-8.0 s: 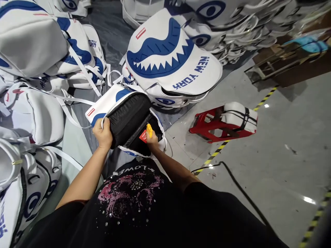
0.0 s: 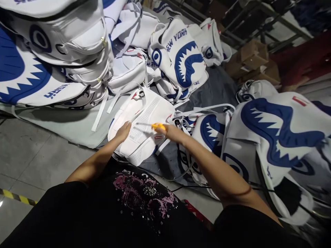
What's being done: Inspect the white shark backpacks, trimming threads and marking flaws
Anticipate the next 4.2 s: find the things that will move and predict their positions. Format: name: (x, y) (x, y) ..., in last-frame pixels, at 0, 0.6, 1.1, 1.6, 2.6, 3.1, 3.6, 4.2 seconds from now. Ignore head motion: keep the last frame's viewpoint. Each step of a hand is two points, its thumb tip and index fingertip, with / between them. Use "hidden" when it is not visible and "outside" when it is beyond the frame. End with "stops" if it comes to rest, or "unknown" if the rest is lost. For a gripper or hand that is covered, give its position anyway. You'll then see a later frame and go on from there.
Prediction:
yellow air blow gun: (159, 127) (186, 146) (180, 139) (170, 158) (155, 146) (158, 155) (171, 161) (173, 153)
white shark backpack: (142, 125) (143, 121) (144, 120) (147, 116) (153, 110) (152, 110) (153, 106) (152, 109)
left hand: (160, 123)/(160, 123) (182, 148)/(180, 143) (179, 141)/(179, 133) unknown
right hand: (188, 126)/(190, 129) (215, 150)/(214, 151) (209, 146)/(209, 145) (196, 167)/(199, 169) (178, 158)/(182, 162) (180, 170)/(183, 174) (193, 177)/(191, 180) (195, 170)/(199, 177)

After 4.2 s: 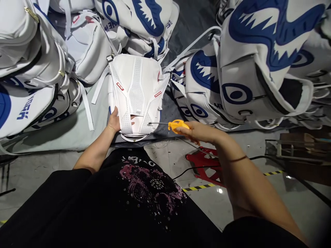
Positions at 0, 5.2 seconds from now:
yellow air blow gun: (177, 126) (161, 136)
white shark backpack: (137, 96) (139, 82)
left hand: (144, 106)/(159, 109) (155, 74)/(151, 91)
right hand: (205, 129)/(211, 133) (188, 149)/(194, 151)

